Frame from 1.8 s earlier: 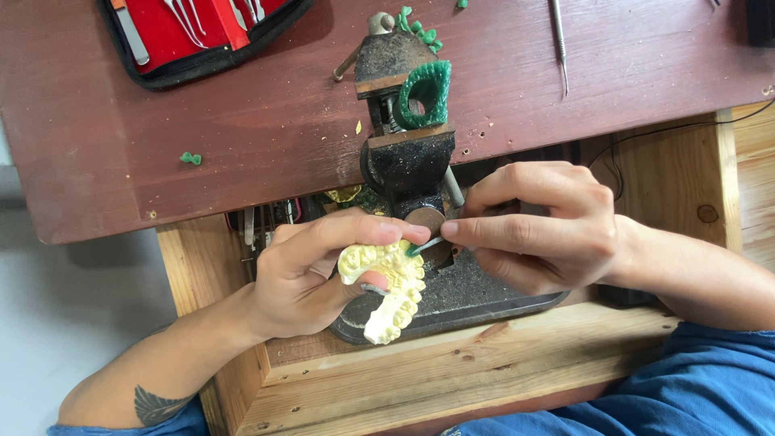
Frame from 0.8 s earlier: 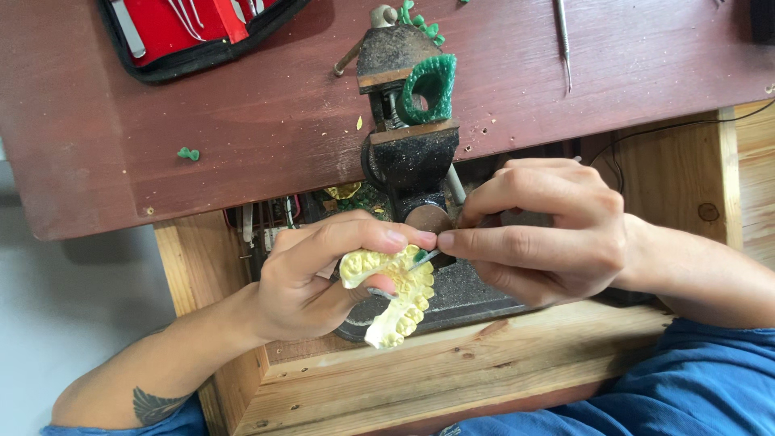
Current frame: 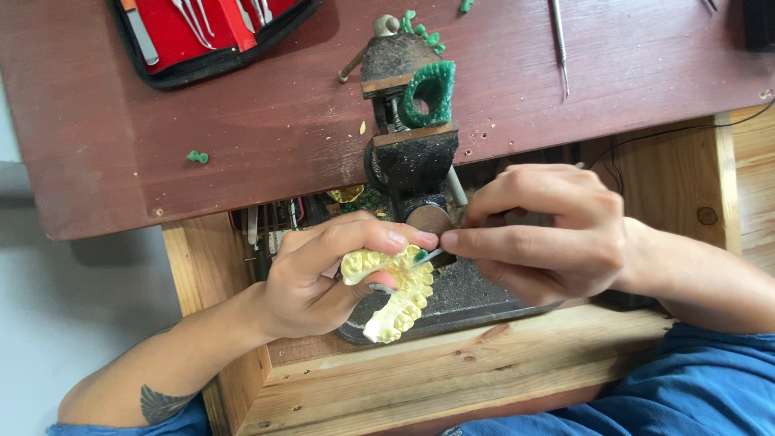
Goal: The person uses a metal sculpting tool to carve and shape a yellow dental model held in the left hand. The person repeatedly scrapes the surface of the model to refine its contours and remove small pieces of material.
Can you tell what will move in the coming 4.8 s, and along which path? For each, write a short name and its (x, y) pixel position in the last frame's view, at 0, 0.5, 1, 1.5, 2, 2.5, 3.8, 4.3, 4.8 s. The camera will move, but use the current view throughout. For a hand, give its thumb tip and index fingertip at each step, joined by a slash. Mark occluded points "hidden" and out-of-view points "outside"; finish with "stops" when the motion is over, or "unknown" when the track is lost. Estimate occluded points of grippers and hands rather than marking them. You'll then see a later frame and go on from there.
short flat metal file: (499, 214) (502, 215) (511, 219) (513, 217) (520, 224) (509, 213) (497, 195) (502, 193) (524, 181)
left hand: (392, 279)/(397, 245) (393, 279)/(398, 244) (393, 278)/(401, 242) (389, 277)/(400, 240) (396, 282)/(404, 243) (391, 274)/(408, 236) (379, 265)/(417, 244) (387, 265)/(416, 241) (391, 267)/(416, 239)
right hand: (474, 246)/(445, 242) (477, 244)/(446, 244) (479, 252)/(450, 242) (472, 253)/(450, 240) (482, 252)/(455, 238) (477, 239)/(448, 235) (474, 232)/(448, 232) (476, 228)/(447, 229) (482, 220)/(457, 228)

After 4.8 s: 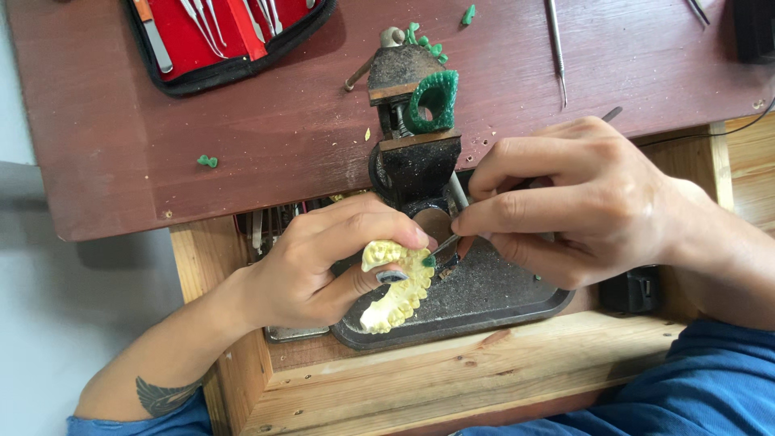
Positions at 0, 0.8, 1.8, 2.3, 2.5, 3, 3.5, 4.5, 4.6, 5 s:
short flat metal file: (523, 184) (512, 195) (494, 199) (497, 192) (496, 192) (502, 189) stops
right hand: (483, 221)/(459, 230) (488, 236)/(454, 238) (484, 242)/(451, 242) (479, 229)/(451, 233) (480, 238)/(449, 235) (484, 230)/(455, 231) (478, 232)/(451, 232) (476, 232)/(448, 233) (481, 232)/(451, 230) (483, 236)/(451, 236)

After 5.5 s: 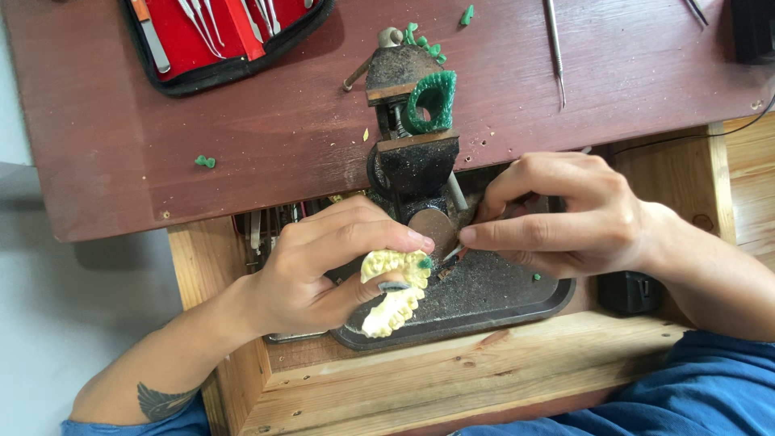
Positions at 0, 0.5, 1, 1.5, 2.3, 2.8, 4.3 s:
yellow dental model with green wax tooth: (406, 285) (402, 287) (398, 285) (407, 288) (418, 288) stops
short flat metal file: (515, 205) (498, 219) (502, 226) (522, 212) (517, 225) (513, 251) (515, 259)
left hand: (394, 274)/(417, 244) (398, 279)/(411, 250) (397, 276)/(404, 250) (403, 285)/(411, 249) (415, 291)/(413, 242) (422, 302)/(404, 256) (419, 305)/(401, 258)
right hand: (514, 243)/(467, 237) (481, 256)/(445, 252) (468, 264)/(441, 255) (494, 243)/(465, 242) (478, 257)/(450, 246) (474, 269)/(454, 251) (472, 275)/(449, 258)

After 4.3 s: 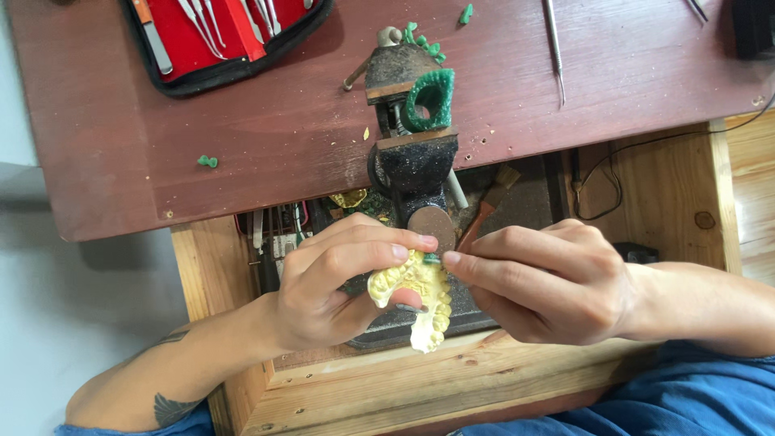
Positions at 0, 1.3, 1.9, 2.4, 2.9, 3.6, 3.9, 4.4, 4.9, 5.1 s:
yellow dental model with green wax tooth: (420, 291) (420, 292) (417, 288) (414, 288) (413, 287) (374, 298) (374, 275) (370, 248) stops
short flat metal file: (515, 258) (513, 260) (527, 223) (526, 220) (521, 211) (549, 192) (549, 208) (552, 209) (558, 210) (561, 210)
small brush with reddish-brown handle: (487, 208) (487, 208) (487, 208) (487, 208) (487, 208) (487, 208) (487, 208) (519, 263) (562, 414) (508, 358)
left hand: (420, 304)/(402, 257) (419, 301)/(402, 258) (408, 283)/(420, 239) (405, 276)/(420, 241) (404, 275)/(421, 239) (377, 297)/(409, 277) (372, 269)/(405, 259) (361, 247)/(387, 220) (365, 247)/(386, 222) (362, 253)/(385, 228)
right hand: (472, 274)/(449, 258) (473, 272)/(448, 259) (482, 270)/(454, 255) (476, 259)/(444, 246) (484, 259)/(445, 245) (520, 198)/(493, 182) (523, 164)/(520, 151) (492, 223)/(486, 217) (481, 345)/(469, 286) (452, 310)/(450, 276)

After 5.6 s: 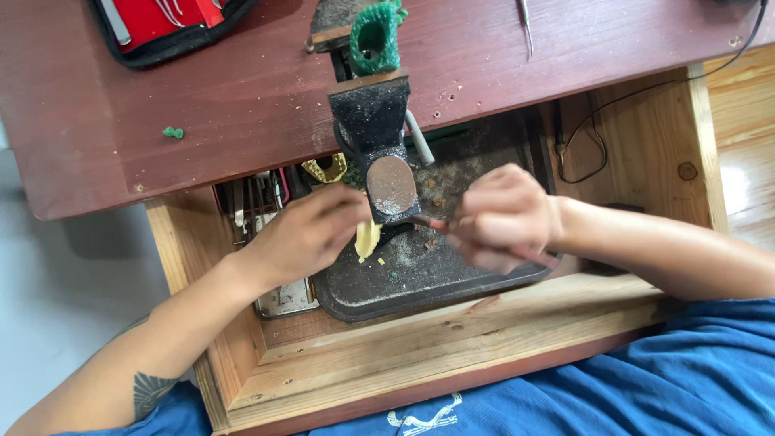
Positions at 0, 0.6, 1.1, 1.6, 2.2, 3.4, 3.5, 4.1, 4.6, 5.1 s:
yellow dental model with green wax tooth: (366, 235) (366, 231) (372, 268) (367, 273) (354, 229) (355, 219) (362, 223) (368, 231) (373, 235) (373, 235)
small brush with reddish-brown handle: (478, 239) (453, 257) (460, 188) (468, 205) (468, 205) (468, 205) (468, 205) hidden hidden hidden
long double-ended metal sculpting tool: (523, 8) (523, 8) (523, 8) outside (628, 2) (543, 143) (536, 157) (534, 206) (532, 223) (536, 229)
left hand: (359, 228)/(367, 227) (365, 238)/(350, 245) (362, 261)/(374, 251) (366, 271)/(376, 222) (345, 236)/(346, 184) (342, 222)/(359, 164) (348, 226)/(361, 171) (361, 238)/(370, 178) (372, 247)/(368, 186) (373, 248)/(364, 189)
right hand: (450, 237)/(468, 241) (441, 265)/(459, 252) (465, 224)/(456, 205) outside outside (432, 193)/(447, 174) (426, 202)/(438, 185) (436, 214)/(434, 217) (422, 217)/(434, 222) (427, 221)/(439, 220)

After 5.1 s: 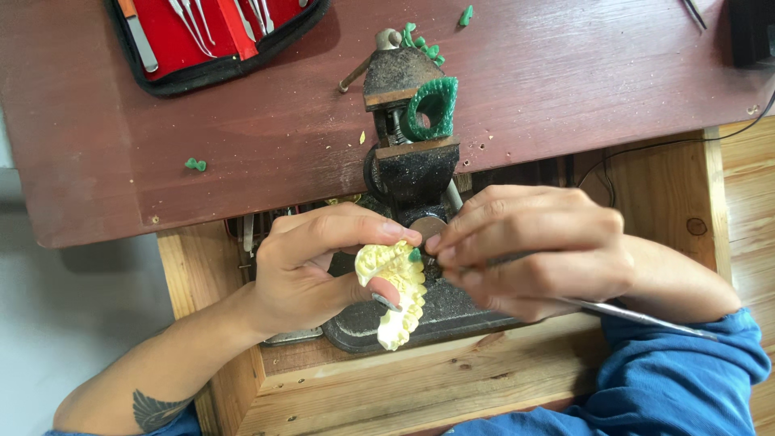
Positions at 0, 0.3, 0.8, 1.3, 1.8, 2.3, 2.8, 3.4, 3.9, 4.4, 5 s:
long double-ended metal sculpting tool: (569, 299) (573, 268) (572, 232) (571, 228) (572, 225) (579, 225) (566, 291) (556, 315) (557, 322) (567, 320) (574, 329)
right hand: (460, 281)/(471, 280) (462, 271)/(469, 266) (455, 267)/(472, 260) (455, 268)/(475, 257) (460, 265)/(474, 256) (455, 265)/(475, 260) (467, 294)/(485, 290) (456, 285)/(471, 287) (451, 297)/(463, 285) stops

